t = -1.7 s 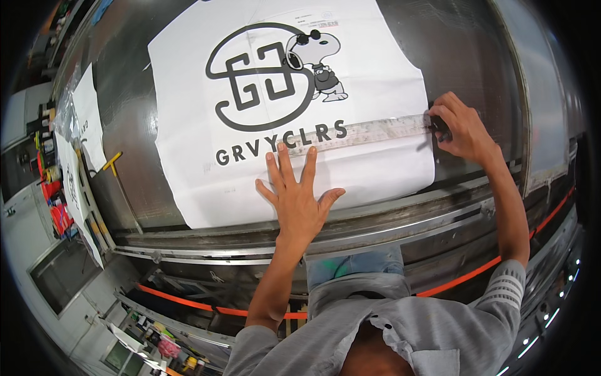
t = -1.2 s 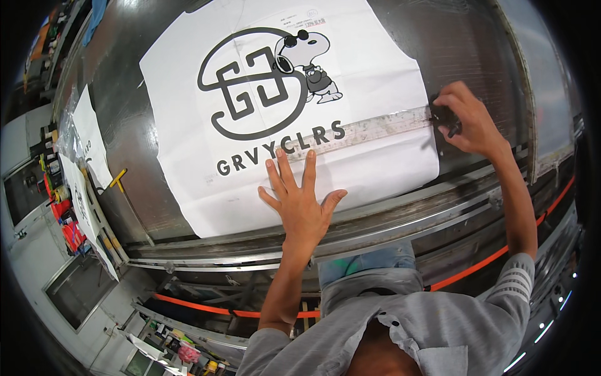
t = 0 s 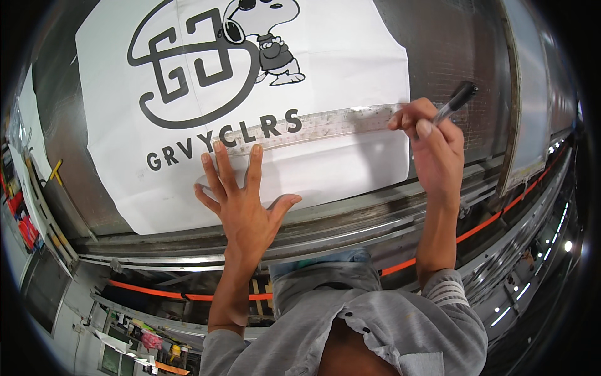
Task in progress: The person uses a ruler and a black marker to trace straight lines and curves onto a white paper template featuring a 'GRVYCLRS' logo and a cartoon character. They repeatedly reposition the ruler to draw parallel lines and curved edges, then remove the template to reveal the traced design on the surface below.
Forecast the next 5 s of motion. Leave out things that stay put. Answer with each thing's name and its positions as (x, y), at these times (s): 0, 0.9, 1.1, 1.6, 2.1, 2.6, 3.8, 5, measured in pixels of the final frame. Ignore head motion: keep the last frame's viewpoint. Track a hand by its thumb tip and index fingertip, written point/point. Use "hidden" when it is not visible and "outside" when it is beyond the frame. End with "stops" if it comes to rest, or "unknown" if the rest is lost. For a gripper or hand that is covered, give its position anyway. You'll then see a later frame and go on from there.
clear plastic ruler: (346, 121) (346, 121) (346, 121) (346, 121) (346, 121) (346, 121) (293, 35) (246, 1)
black and silver marker: (445, 111) (444, 96) (468, 93) (386, 109) (379, 116) (378, 118) (357, 161) (383, 11)
small marker cap: (414, 137) (405, 133) (75, 26) stops
right hand: (430, 123)/(406, 105) (454, 85)/(425, 75) (465, 88)/(449, 67) (357, 107)/(372, 107) (351, 118)/(363, 116) (349, 119)/(361, 117) (352, 157)/(338, 133) (375, 1)/outside

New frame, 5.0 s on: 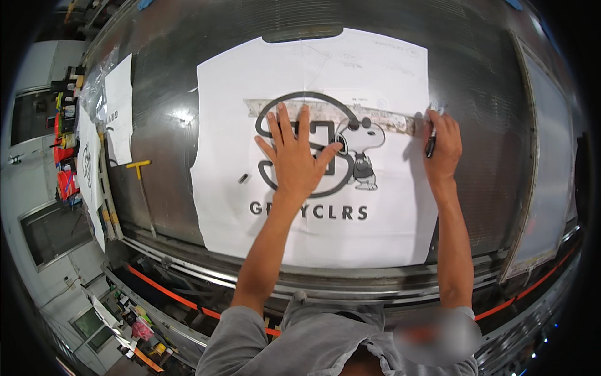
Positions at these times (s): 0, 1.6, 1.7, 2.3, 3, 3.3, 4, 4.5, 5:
clear plastic ruler: (346, 116) (331, 120) (332, 120) (329, 126) (330, 123) (334, 126) (327, 123) (334, 120) (325, 114)
black and silver marker: (432, 139) (432, 126) (432, 126) (430, 124) (429, 124) (432, 127) (429, 126) (444, 126) (338, 78)
left hand: (340, 147)/(303, 111) (348, 157)/(304, 120) (348, 157)/(304, 121) unknown
right hand: (429, 129)/(429, 113) (418, 124)/(420, 107) (418, 124)/(420, 107) (413, 126)/(416, 109) (412, 124)/(415, 108) (418, 125)/(419, 109) (412, 126)/(415, 108) (432, 115)/(430, 97) (326, 82)/(328, 76)

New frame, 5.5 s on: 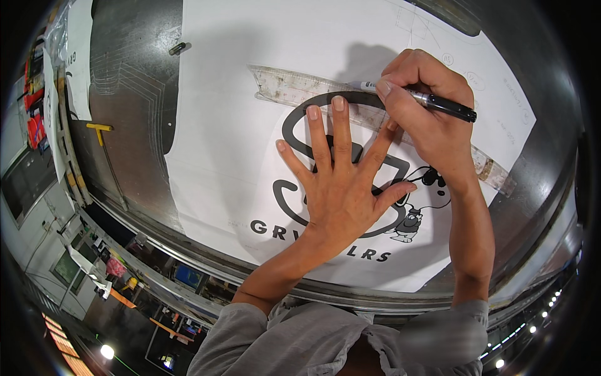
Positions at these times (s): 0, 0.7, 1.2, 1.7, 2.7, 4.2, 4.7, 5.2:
clear plastic ruler: (383, 113) (383, 113) (383, 113) (383, 113) (408, 208) (411, 205) stops
black and silver marker: (421, 98) (465, 126) (514, 179) (515, 181) (364, 288) stops
left hand: (411, 188)/(383, 124) (406, 186)/(382, 122) (383, 183)/(371, 121) (376, 181)/(365, 122) (401, 202)/(447, 155) (394, 209)/(449, 157) stops
right hand: (387, 90)/(394, 94) (437, 116)/(444, 118) (499, 169)/(506, 170) (504, 170)/(507, 172) (356, 283)/(364, 278) (358, 283)/(360, 275) stops

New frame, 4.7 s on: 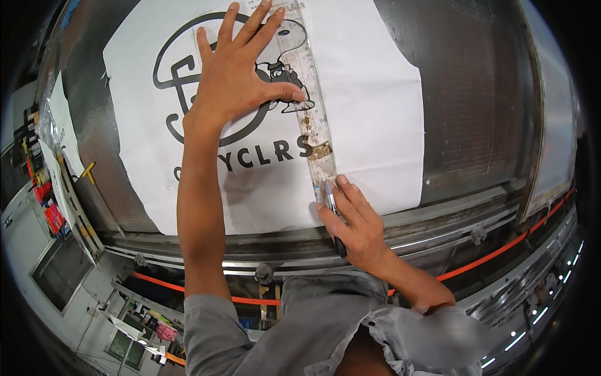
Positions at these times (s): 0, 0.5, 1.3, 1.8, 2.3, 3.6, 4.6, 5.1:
clear plastic ruler: (308, 86) (307, 85) (307, 89) (306, 80) (304, 82) (300, 60) stops
black and silver marker: (335, 221) (334, 222) (337, 223) (337, 222) (335, 223) outside (362, 165) (353, 92)
left hand: (301, 103)/(289, 14) (299, 105)/(286, 16) (300, 102)/(287, 14) (304, 106)/(284, 17) (305, 106)/(284, 17) (310, 112)/(286, 22) (309, 109)/(288, 20) (307, 107)/(288, 21)
right hand: (331, 218)/(322, 204) (332, 219)/(320, 205) (332, 217)/(322, 204) (335, 218)/(322, 204) (333, 218)/(321, 205) outside (347, 152)/(355, 150) (333, 97)/(348, 103)

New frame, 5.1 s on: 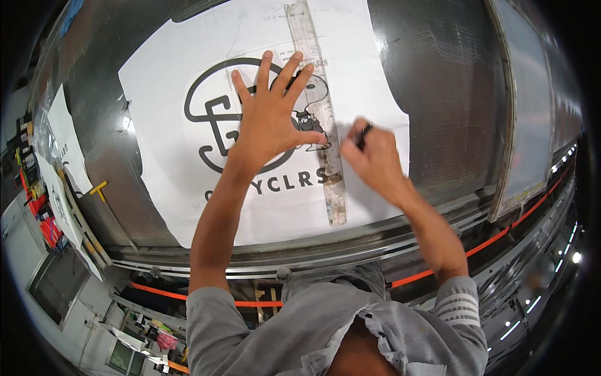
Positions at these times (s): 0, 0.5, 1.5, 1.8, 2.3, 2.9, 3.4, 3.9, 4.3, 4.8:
clear plastic ruler: (322, 111) (318, 111) (218, 121) (265, 113) (455, 99) (472, 102) (483, 104) stops
black and silver marker: (361, 135) (404, 20) (438, 241) (420, 244) (487, 244) (508, 199) (500, 194) (472, 258) (461, 259) (448, 254)
small marker cap: (127, 104) (127, 104) (127, 104) (127, 104) (127, 104) (127, 104) (127, 104) (125, 108) (125, 111) (188, 160)
left hand: (322, 142)/(310, 69) (318, 145)/(303, 75) (267, 182)/(247, 181) (306, 201)/(297, 192) (441, 180)/(438, 171) (426, 177)/(420, 174) (367, 174)/(365, 172) (140, 98)/(133, 85) (136, 100)/(134, 98) (338, 234)/(337, 230)
right hand: (345, 139)/(356, 142) (386, 15)/(381, 14) (432, 235)/(427, 226) (415, 239)/(412, 229) (489, 240)/(488, 229) (517, 198)/(512, 191) (508, 193)/(500, 187) (481, 254)/(475, 247) (469, 254)/(463, 247) (448, 247)/(444, 246)

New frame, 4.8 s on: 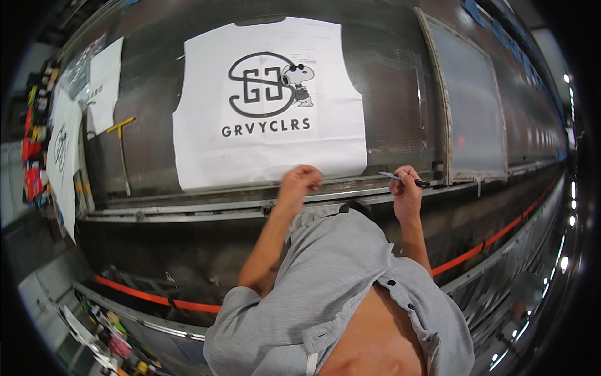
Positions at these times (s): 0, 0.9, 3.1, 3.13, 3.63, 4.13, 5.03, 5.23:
black and silver marker: (406, 180) (399, 173) (434, 148) (434, 147) (380, 161) (367, 181) (428, 185) (459, 196)
small marker cap: (217, 88) (345, 194) hidden hidden (313, 154) (334, 190) (444, 200) (470, 199)
left hand: (316, 173)/(315, 171) (352, 186)/(349, 181) (229, 153)/(224, 151) (230, 153)/(226, 151) (315, 162)/(313, 155) (332, 174)/(331, 168) (404, 178)/(400, 180) (417, 145)/(416, 149)
right hand: (403, 173)/(400, 174) (398, 168)/(395, 169) (424, 151)/(429, 142) (423, 151)/(429, 142) (374, 155)/(370, 144) (355, 173)/(358, 178) (427, 178)/(424, 184) (463, 188)/(460, 190)

